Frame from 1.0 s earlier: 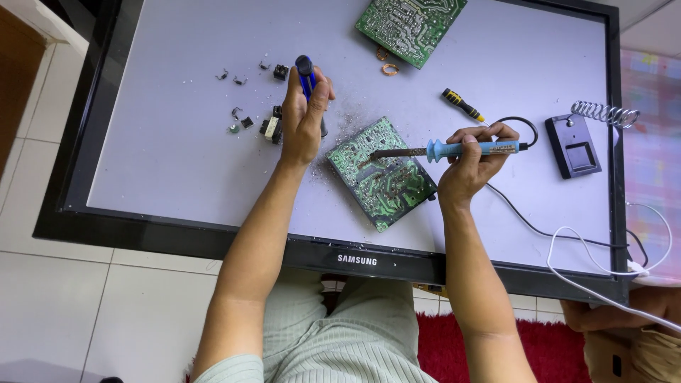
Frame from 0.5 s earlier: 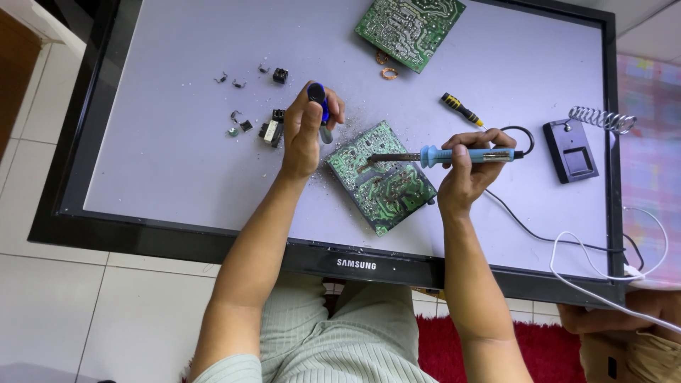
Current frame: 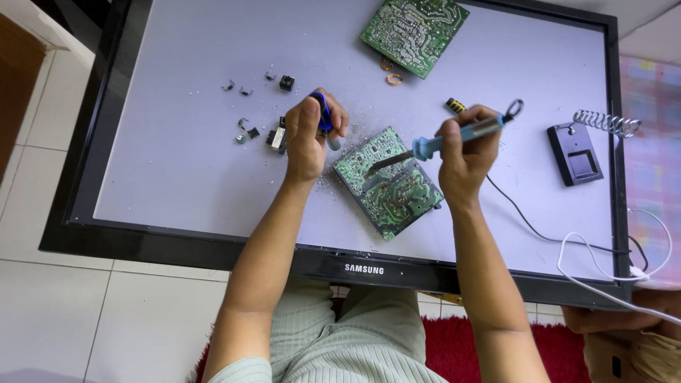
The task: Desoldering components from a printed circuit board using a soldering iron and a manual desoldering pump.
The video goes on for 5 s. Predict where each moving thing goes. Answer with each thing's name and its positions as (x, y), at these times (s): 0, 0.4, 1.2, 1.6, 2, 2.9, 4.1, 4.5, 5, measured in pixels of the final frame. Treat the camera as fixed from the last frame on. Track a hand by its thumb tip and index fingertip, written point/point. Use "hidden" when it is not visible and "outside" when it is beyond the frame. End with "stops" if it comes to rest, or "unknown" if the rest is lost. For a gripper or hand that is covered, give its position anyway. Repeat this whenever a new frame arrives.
light blue soldering iron: (434, 145) (433, 140) (435, 144) (433, 144) (432, 144) (427, 145) (425, 122) (454, 138) (453, 146)
blue desoldering pump: (325, 118) (320, 119) (322, 105) (317, 111) (324, 113) (334, 116) (337, 118) (346, 122) (367, 129)
left hand: (310, 100)/(338, 127) (312, 91)/(332, 120) (328, 104)/(339, 105) (337, 110)/(327, 98) (346, 114)/(334, 98) (355, 116)/(342, 100) (359, 118)/(348, 103) (367, 123)/(356, 108) (386, 136)/(382, 128)
right hand: (450, 120)/(463, 116) (450, 113)/(458, 110) (454, 121)/(469, 126) (453, 119)/(468, 127) (452, 119)/(468, 126) (437, 121)/(455, 126) (435, 92)/(444, 102) (475, 108)/(482, 116) (477, 121)/(482, 124)

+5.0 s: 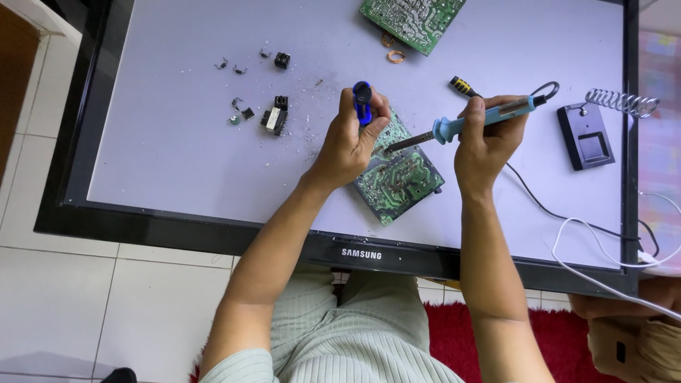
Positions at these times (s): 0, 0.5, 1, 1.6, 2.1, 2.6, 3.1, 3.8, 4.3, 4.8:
light blue soldering iron: (455, 127) (436, 129) (433, 132) (425, 135) (424, 133) (425, 130) (423, 133) (428, 131) stops
blue desoldering pump: (364, 109) (303, 84) (326, 97) (320, 80) (313, 85) (296, 95) (300, 102) (310, 107) (313, 108) (315, 109)
left hand: (384, 116)/(380, 107) (318, 75)/(322, 75) (327, 84)/(341, 105) (326, 80)/(341, 79) (333, 86)/(323, 65) (314, 90)/(299, 78) (318, 97)/(299, 77) (330, 102)/(313, 82) (333, 104)/(316, 83) (336, 105)/(319, 85)
right hand: (481, 99)/(486, 103) (459, 105)/(467, 111) (453, 109)/(465, 114) (442, 113)/(454, 117) (444, 111)/(455, 110) (445, 108)/(456, 111) (445, 111)/(456, 113) (448, 107)/(459, 111) (447, 109)/(455, 113) (452, 106)/(462, 110)

